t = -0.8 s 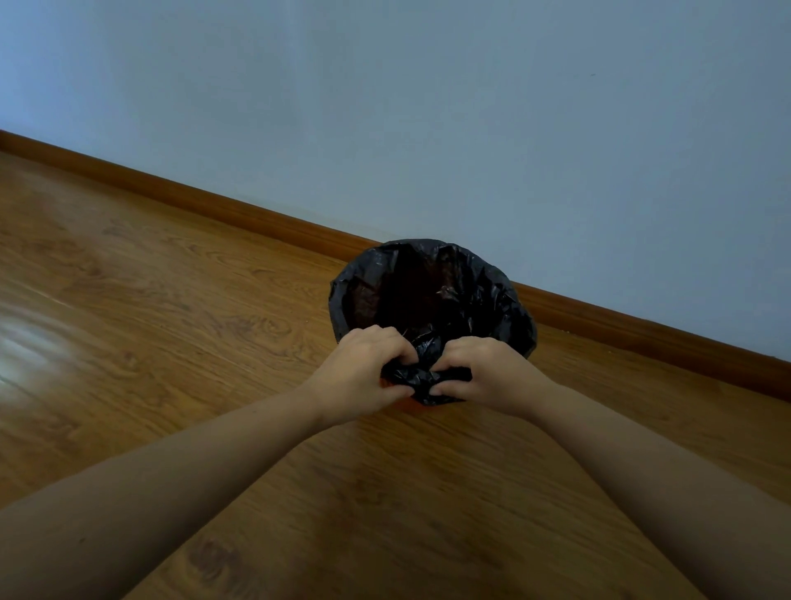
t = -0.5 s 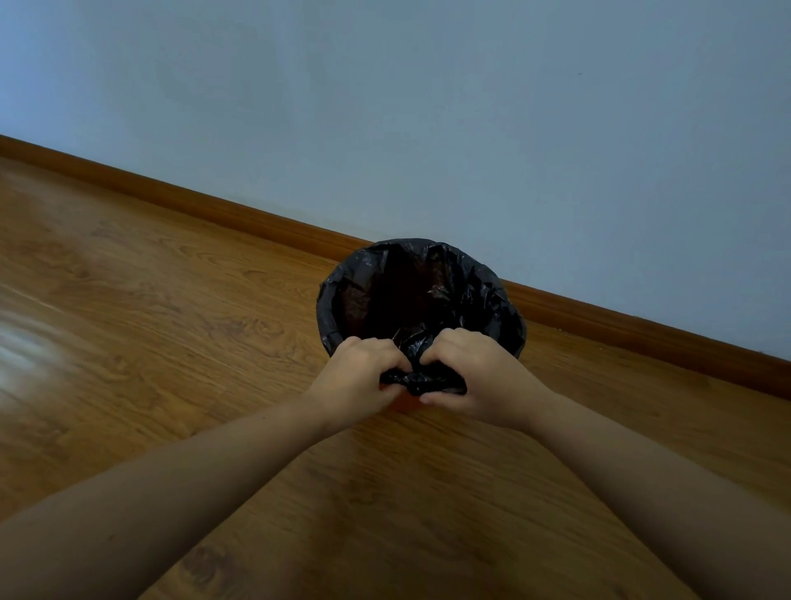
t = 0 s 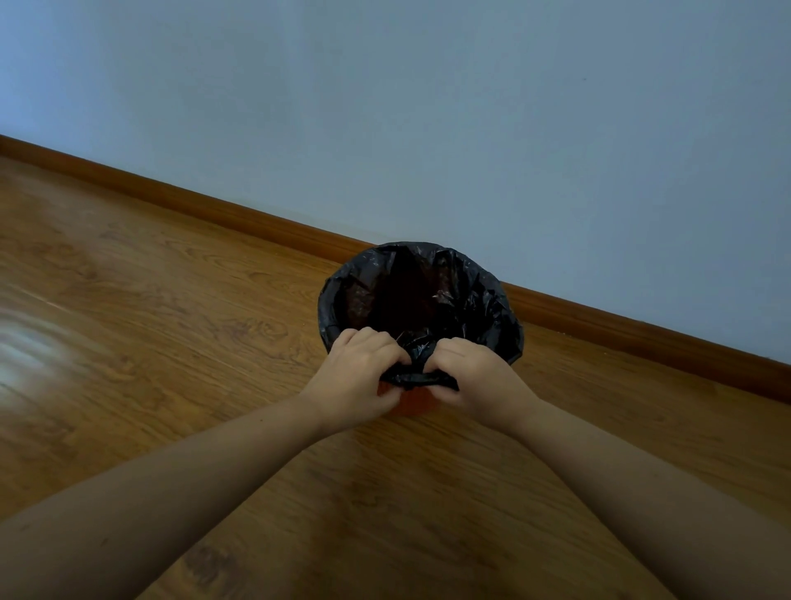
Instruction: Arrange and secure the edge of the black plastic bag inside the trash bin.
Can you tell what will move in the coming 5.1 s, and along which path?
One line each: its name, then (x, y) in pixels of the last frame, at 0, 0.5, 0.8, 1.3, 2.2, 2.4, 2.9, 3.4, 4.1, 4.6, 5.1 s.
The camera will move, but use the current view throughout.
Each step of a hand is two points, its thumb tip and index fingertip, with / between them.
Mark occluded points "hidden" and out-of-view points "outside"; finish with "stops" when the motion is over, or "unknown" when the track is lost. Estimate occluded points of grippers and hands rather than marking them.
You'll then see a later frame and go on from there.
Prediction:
left hand: (400, 381)/(407, 363) (369, 365)/(385, 359) (399, 388)/(402, 360) (376, 368)/(391, 361) (381, 370)/(391, 360) (391, 379)/(397, 355) (384, 370)/(397, 361) (359, 361)/(379, 354) (359, 360)/(373, 353) (368, 367)/(371, 358) (409, 389)/(408, 348)
right hand: (427, 380)/(429, 375) (434, 384)/(434, 369) (425, 375)/(430, 370) (444, 382)/(448, 366) (432, 375)/(437, 364) (419, 379)/(424, 366) (435, 369)/(434, 351) (434, 375)/(434, 361) (442, 380)/(439, 352) (434, 372)/(432, 359) (426, 371)/(429, 357)

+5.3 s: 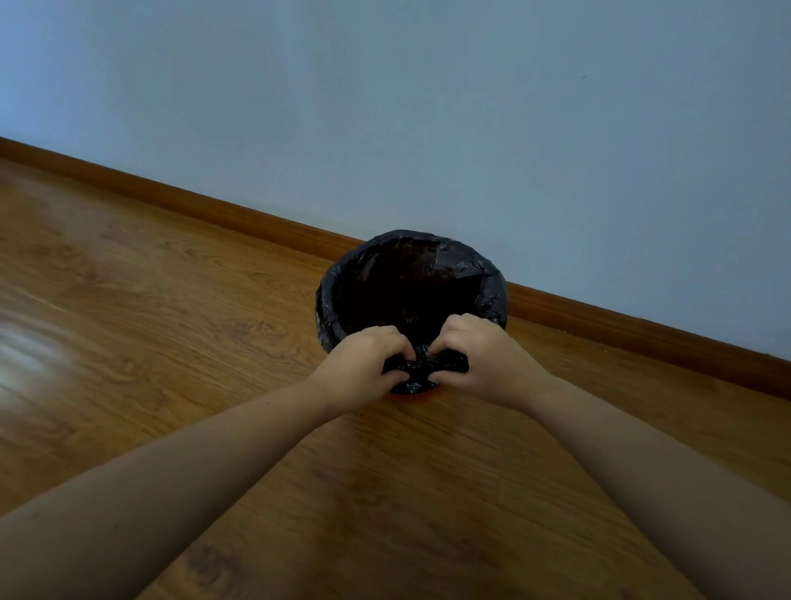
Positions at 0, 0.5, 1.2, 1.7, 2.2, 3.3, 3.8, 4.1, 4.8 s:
left hand: (409, 371)/(416, 355) (377, 364)/(393, 356) (396, 371)/(413, 364) (368, 363)/(390, 353) (401, 366)/(409, 355) (380, 361)/(396, 353) (412, 361)/(419, 346) (397, 357)/(409, 348) (409, 351)/(406, 327)
right hand: (429, 375)/(430, 356) (429, 374)/(428, 361) (420, 379)/(425, 368) (439, 367)/(442, 366) (436, 378)/(439, 361) (447, 366)/(449, 350) (423, 365)/(430, 353) (443, 369)/(446, 352) (437, 341)/(442, 326)

